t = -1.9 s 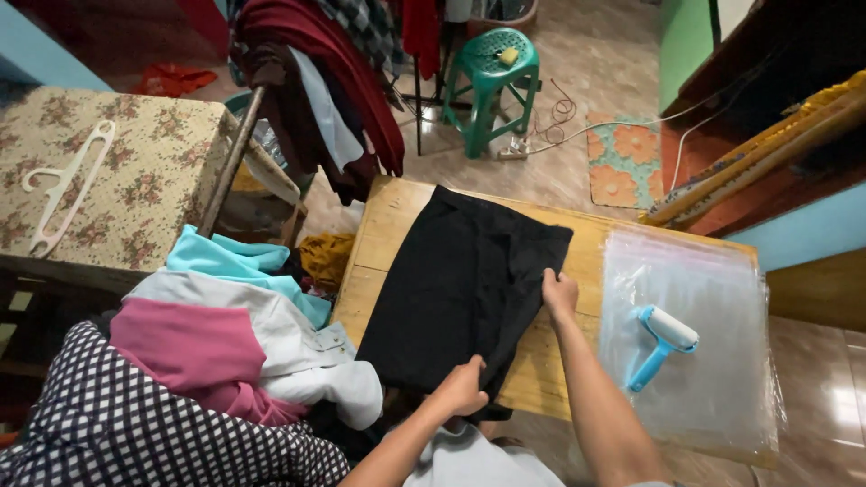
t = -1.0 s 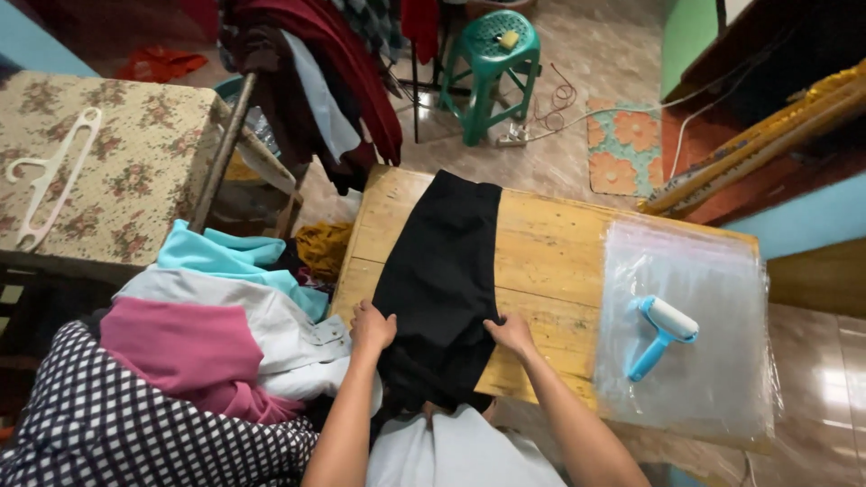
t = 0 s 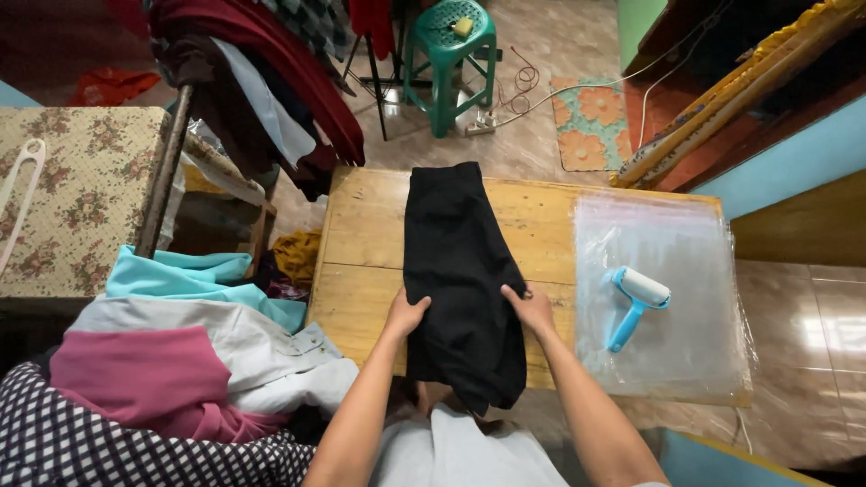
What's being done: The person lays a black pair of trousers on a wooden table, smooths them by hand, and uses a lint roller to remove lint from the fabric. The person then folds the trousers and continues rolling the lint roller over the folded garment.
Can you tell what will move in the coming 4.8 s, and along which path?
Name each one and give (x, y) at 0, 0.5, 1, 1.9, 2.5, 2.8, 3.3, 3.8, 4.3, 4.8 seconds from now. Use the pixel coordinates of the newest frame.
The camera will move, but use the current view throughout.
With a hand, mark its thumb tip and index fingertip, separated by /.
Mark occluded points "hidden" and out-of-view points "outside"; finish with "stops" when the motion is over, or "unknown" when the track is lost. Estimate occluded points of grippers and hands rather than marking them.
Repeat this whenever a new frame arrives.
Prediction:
black trousers: (460, 281) (474, 264) stops
left hand: (432, 298)/(415, 284) (437, 228)/(429, 204) (463, 293)/(433, 284) (451, 317)/(445, 317) (456, 347)/(446, 336) (439, 331)/(438, 326) (416, 309)/(416, 310) (419, 365)/(424, 346) (422, 378)/(426, 351) (420, 353)/(409, 349)
right hand: (499, 285)/(513, 288) (533, 240)/(534, 244) (485, 341)/(497, 330) (479, 327)/(484, 318) (472, 341)/(472, 336) (482, 345)/(484, 330) (503, 329)/(508, 330) (486, 368)/(491, 368) (495, 383)/(503, 386) (500, 357)/(512, 353)

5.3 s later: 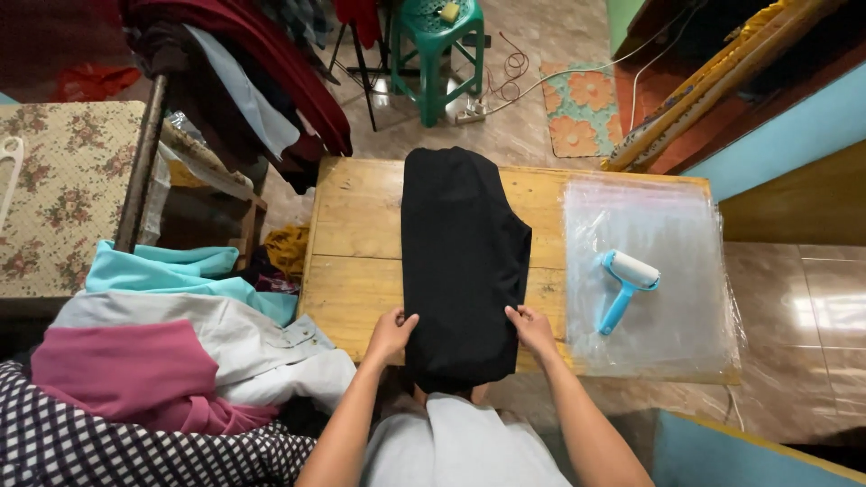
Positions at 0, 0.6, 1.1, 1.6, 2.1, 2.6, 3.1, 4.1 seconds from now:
left hand: (416, 317)/(411, 312) (421, 292)/(416, 294) (417, 284)/(409, 286) (419, 225)/(414, 230) (414, 205)/(398, 204) (422, 189)/(416, 188) (432, 233)/(419, 225) (423, 323)/(417, 323)
right hand: (506, 309)/(513, 311) (515, 286)/(522, 287) (522, 279)/(526, 282) (511, 228)/(520, 235) (523, 218)/(538, 216) (513, 200)/(522, 208) (518, 231)/(533, 237) (514, 320)/(522, 323)

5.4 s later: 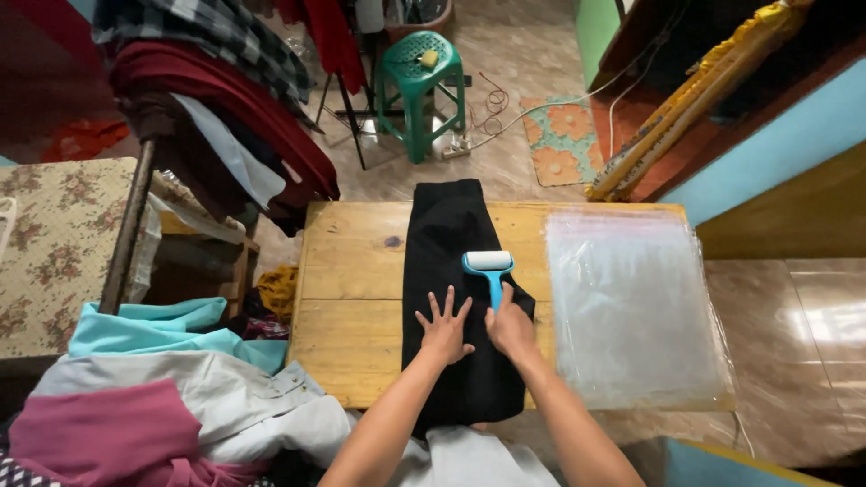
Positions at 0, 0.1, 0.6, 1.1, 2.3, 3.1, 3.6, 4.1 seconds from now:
blue lint roller: (491, 272) (486, 272) (474, 218) (466, 234) (424, 237) (417, 273) (437, 261) (462, 246)
left hand: (471, 351)/(469, 300) (464, 354)/(465, 299) (459, 355)/(462, 301) (458, 355)/(461, 300) (457, 354)/(459, 301) (444, 363)/(439, 314) stops
right hand: (490, 309)/(504, 286) (484, 317)/(491, 282) (474, 260)/(477, 226) (466, 274)/(470, 240) (427, 273)/(430, 242) (423, 313)/(425, 272) (448, 302)/(444, 268) (470, 288)/(469, 255)

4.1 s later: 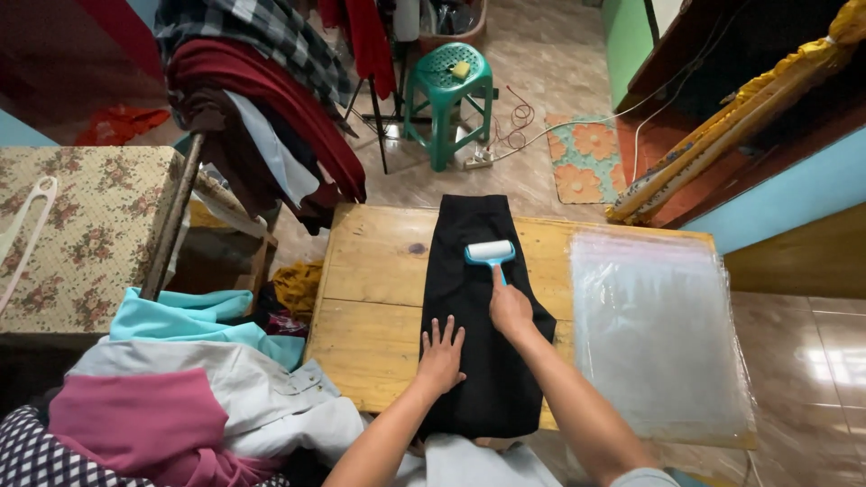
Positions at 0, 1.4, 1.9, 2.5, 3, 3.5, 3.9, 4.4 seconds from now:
blue lint roller: (492, 261) (478, 283) (456, 266) (450, 296) (445, 345) (459, 331) (472, 298) (492, 349)
left hand: (463, 379)/(461, 330) (464, 379)/(461, 330) (461, 380)/(460, 334) (428, 357)/(418, 349) (426, 353)/(422, 352) (439, 370)/(431, 362) (458, 391)/(459, 347) (457, 391)/(459, 349)
right hand: (497, 303)/(498, 270) (478, 323)/(483, 290) (457, 308)/(462, 274) (449, 334)/(454, 300) (448, 386)/(450, 346) (462, 374)/(462, 334) (472, 344)/(475, 303) (499, 386)/(496, 347)

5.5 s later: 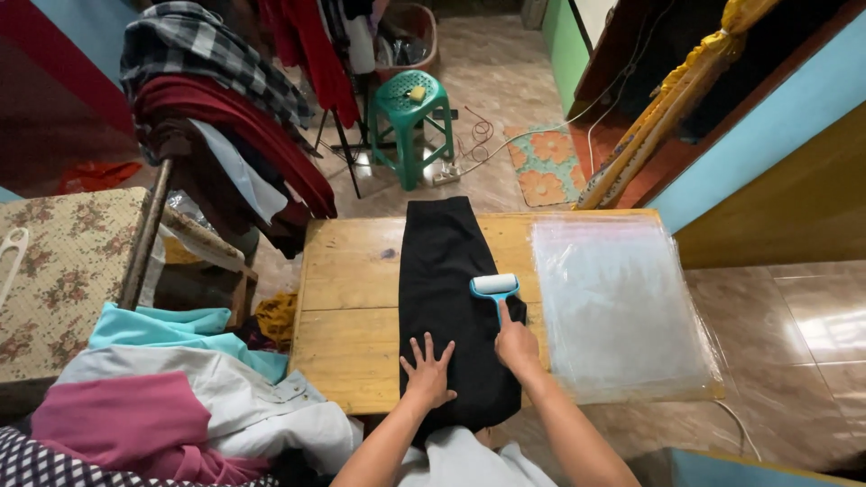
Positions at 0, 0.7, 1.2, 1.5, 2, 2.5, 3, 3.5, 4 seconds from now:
blue lint roller: (497, 295) (503, 298) (487, 339) (462, 286) (454, 357) (437, 304) (425, 338) (425, 345) (418, 387)
left hand: (455, 395)/(451, 342) (453, 398)/(451, 344) (454, 396)/(441, 348) (452, 397)/(439, 350) (404, 364)/(392, 355) (406, 365)/(401, 365) stops
right hand: (502, 333)/(503, 300) (513, 341)/(514, 306) (495, 382)/(494, 342) (469, 329)/(471, 294) (461, 399)/(460, 360) (440, 346)/(441, 311) (434, 381)/(433, 344) (443, 388)/(432, 350) (459, 408)/(431, 382)

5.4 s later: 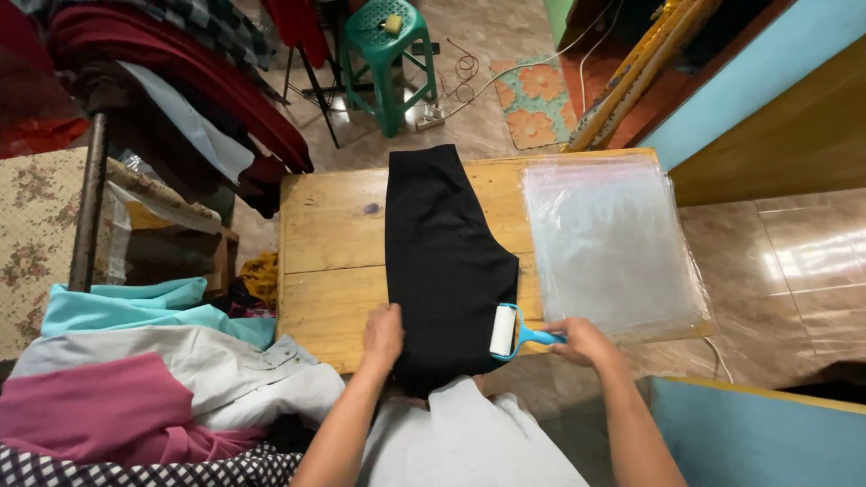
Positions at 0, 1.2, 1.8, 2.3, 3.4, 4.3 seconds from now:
blue lint roller: (517, 333) (477, 303) (469, 243) (466, 306) (437, 280) (413, 235)
left hand: (400, 335)/(395, 319) (458, 384)/(469, 342) (452, 380)/(467, 342) (439, 339)/(437, 305) stops
right hand: (549, 350)/(541, 331) (475, 329)/(486, 340) (461, 268)/(480, 239) (465, 352)/(471, 309) (441, 322)/(437, 282) (413, 276)/(416, 242)

